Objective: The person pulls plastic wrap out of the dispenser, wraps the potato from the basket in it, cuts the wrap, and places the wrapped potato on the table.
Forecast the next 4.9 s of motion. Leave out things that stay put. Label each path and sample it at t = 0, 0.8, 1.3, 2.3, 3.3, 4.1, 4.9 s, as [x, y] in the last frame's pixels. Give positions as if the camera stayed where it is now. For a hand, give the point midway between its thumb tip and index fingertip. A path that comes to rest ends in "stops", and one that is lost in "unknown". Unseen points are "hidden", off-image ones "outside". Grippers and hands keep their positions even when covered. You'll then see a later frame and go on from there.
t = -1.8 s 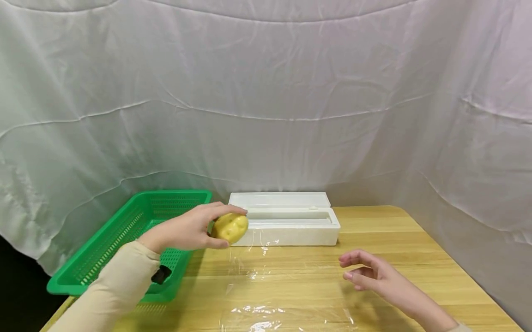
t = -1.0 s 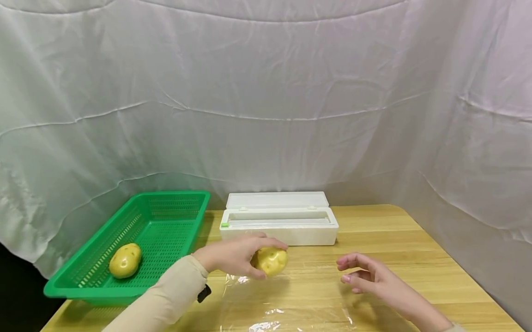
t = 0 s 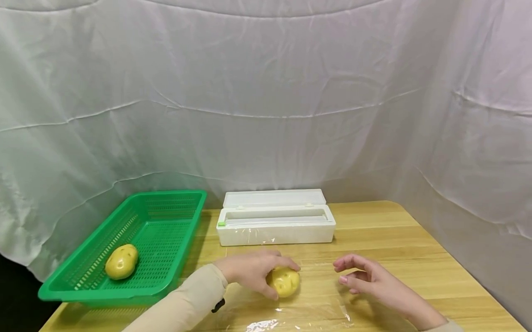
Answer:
left hand: [290, 284] [288, 288] [288, 287] [267, 277] outside outside outside
right hand: [340, 271] [340, 274] [340, 275] [341, 276] [351, 324] stops

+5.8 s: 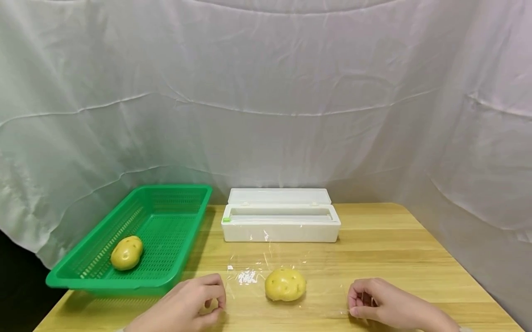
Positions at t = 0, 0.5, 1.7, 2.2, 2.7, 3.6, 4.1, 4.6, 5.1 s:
yellow potato: [285, 285] [285, 285] [285, 285] [285, 285] [285, 285] [285, 285] [284, 284] [284, 281] [283, 273]
clear plastic wrap sheet: [285, 281] [286, 276] [285, 274] [285, 274] [285, 273] [285, 272] [284, 271] [284, 269] [283, 264]
left hand: [223, 310] [224, 293] [226, 285] [247, 284] [277, 300] [276, 295] [274, 294] [272, 286] [271, 275]
right hand: [354, 311] [355, 297] [345, 284] [344, 285] [344, 283] [338, 268] [301, 294] [299, 286] [294, 275]

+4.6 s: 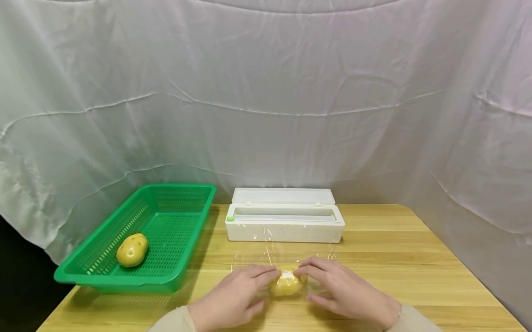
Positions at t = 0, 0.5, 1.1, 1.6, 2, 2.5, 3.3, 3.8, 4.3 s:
yellow potato: [287, 281] [286, 274] [286, 269] [286, 266] [285, 262] [285, 256] [283, 252] stops
clear plastic wrap sheet: [287, 269] [286, 264] [286, 261] [286, 259] [285, 256] [285, 253] stops
left hand: [274, 286] [274, 275] [277, 270] [277, 268] [279, 260] [278, 253] [278, 250] [277, 247] [277, 245]
right hand: [302, 286] [297, 275] [295, 267] [293, 263] [294, 256] [293, 248] [289, 249] stops

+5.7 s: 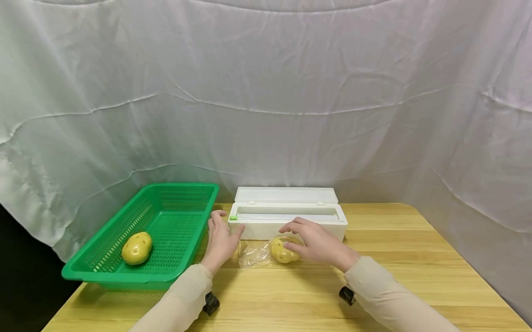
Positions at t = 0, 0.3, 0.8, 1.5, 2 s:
left hand: [237, 220] [239, 232] [239, 240] [241, 242] [235, 222]
right hand: [284, 239] [282, 241] [284, 243] [282, 240] [272, 221]

